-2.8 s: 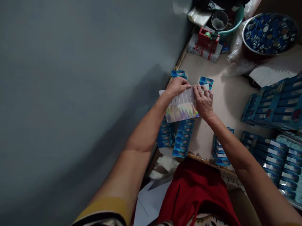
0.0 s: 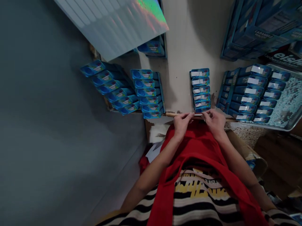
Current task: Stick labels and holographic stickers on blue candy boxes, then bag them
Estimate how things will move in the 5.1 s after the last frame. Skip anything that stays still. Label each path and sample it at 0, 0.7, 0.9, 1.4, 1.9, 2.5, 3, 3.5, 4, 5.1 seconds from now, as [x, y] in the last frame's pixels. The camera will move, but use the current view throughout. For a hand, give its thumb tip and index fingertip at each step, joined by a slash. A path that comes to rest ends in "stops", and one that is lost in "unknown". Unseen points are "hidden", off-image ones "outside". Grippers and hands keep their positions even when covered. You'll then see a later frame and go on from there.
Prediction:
pack of blue candy boxes: [148, 94] [148, 94] [148, 94] [150, 91] [174, 93] [169, 93] stops
small holographic sticker strip: hidden hidden hidden [199, 99] [192, 86] [177, 90] [159, 81] [156, 76] [159, 75] [160, 74]
left hand: [195, 113]/[194, 115] [195, 110]/[193, 113] [200, 107]/[196, 111] [163, 88]/[139, 69] [184, 87]/[161, 71] [176, 90]/[174, 93] [154, 83]/[155, 88] [149, 76]/[150, 80] [157, 73]/[156, 82] outside
right hand: [203, 112]/[205, 116] [203, 107]/[206, 112] [203, 107]/[213, 109] [199, 96]/[203, 90] [195, 93]/[199, 80] [178, 93]/[181, 83] [158, 74]/[168, 70] [159, 71]/[163, 65] [158, 67]/[172, 65] outside

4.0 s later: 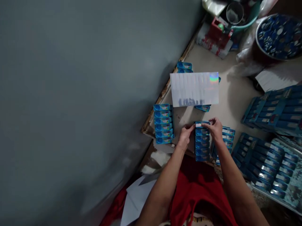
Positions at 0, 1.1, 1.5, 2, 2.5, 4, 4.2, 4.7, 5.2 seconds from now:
small holographic sticker strip: hidden hidden [211, 86] [211, 114] [206, 150] [199, 131] stops
small holographic sticker strip: hidden hidden hidden [219, 133] [213, 170] hidden hidden [201, 149] [198, 139]
left hand: [198, 123]/[193, 128] [210, 76]/[210, 77] [206, 76]/[205, 77] [203, 103]/[203, 108] [201, 148]/[197, 149] [196, 128]/[192, 129] [195, 134]/[192, 135] [199, 149]/[195, 149] [194, 138]/[193, 139]
right hand: [202, 121]/[210, 122] [214, 81]/[212, 74] [212, 90]/[210, 90] [217, 120]/[219, 122] [210, 150]/[212, 153] [203, 129]/[210, 129] [207, 129]/[212, 131] [203, 146]/[209, 140] [203, 138]/[207, 136]

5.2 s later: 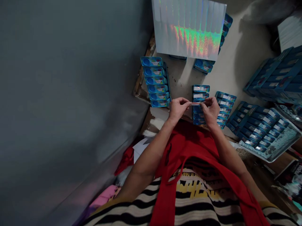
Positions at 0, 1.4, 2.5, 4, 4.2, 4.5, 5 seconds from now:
holographic sticker sheet: [189, 29] [189, 29] [191, 31] [203, 103] [205, 100] [202, 92] [203, 95]
pack of blue candy boxes: [200, 105] [228, 119] [238, 118] stops
small holographic sticker strip: [199, 89] [231, 99] hidden hidden hidden hidden hidden
small holographic sticker strip: [198, 95] [229, 107] hidden hidden hidden hidden hidden
left hand: [192, 102]/[190, 103] [225, 114]/[221, 104] [165, 27]/outside [212, 81]/[211, 81] [199, 80]/[193, 80] [190, 64]/[185, 68] [183, 71]/[184, 73]
right hand: [201, 102]/[205, 100] [237, 113]/[233, 104] [221, 42]/[224, 34] [227, 84]/[225, 84] [232, 80]/[233, 82] [232, 68]/[231, 69] [180, 71]/[176, 63]

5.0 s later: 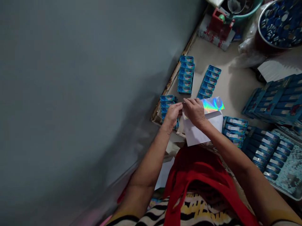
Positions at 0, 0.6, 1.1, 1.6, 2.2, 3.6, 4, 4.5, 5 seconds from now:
holographic sticker sheet: [204, 119] [203, 122] [175, 103] [175, 103] [175, 103] [175, 103] [175, 103] [175, 103] [175, 108]
small holographic sticker strip: hidden hidden [215, 131] [235, 141] [230, 144] [231, 143] [231, 143] hidden hidden
small holographic sticker strip: hidden hidden [216, 148] [237, 158] hidden [230, 153] [229, 150] hidden hidden
left hand: [186, 104]/[188, 105] [185, 108]/[187, 108] [187, 101]/[177, 94] [233, 140]/[225, 139] [230, 143]/[223, 144] [230, 153]/[223, 152] [227, 149]/[221, 149] [210, 116]/[205, 111] [179, 87]/[178, 90]
right hand: [184, 104]/[182, 99] [185, 113]/[181, 110] [221, 136]/[221, 138] [241, 143]/[240, 145] [236, 143]/[234, 145] [237, 152]/[243, 150] [235, 149]/[240, 148] [240, 151]/[246, 148] [195, 100]/[193, 92]

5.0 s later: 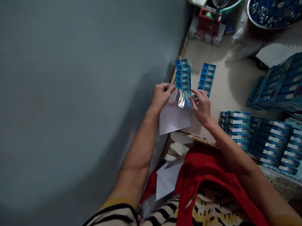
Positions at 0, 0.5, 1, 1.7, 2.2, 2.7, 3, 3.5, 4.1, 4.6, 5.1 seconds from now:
holographic sticker sheet: [176, 110] [173, 116] [173, 111] [172, 115] [172, 117] [172, 115] [173, 114] [173, 112] stops
left hand: [175, 89]/[174, 91] [165, 91]/[167, 98] [165, 86]/[167, 90] [160, 90]/[164, 94] [157, 90]/[160, 98] [159, 90]/[161, 97] [161, 88]/[163, 96] [161, 86]/[163, 93] [162, 86]/[163, 94] [162, 87]/[164, 92] [160, 83]/[162, 87]
right hand: [191, 98]/[188, 91] [173, 105]/[167, 94] [181, 109]/[181, 99] [174, 102]/[172, 87] [171, 104]/[167, 90] [170, 100]/[169, 100] [168, 97]/[169, 90] [170, 94]/[172, 92] [169, 95]/[170, 95] [171, 95]/[170, 93] [170, 99]/[171, 101]

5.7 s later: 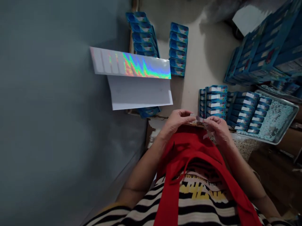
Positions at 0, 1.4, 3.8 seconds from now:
small holographic sticker strip: [200, 119] [214, 132] hidden
small holographic sticker strip: [207, 136] [221, 146] [202, 16]
left hand: [197, 117]/[194, 117] [212, 132]/[209, 132] unknown
right hand: [204, 120]/[206, 123] [219, 131]/[217, 134] [214, 18]/[214, 11]

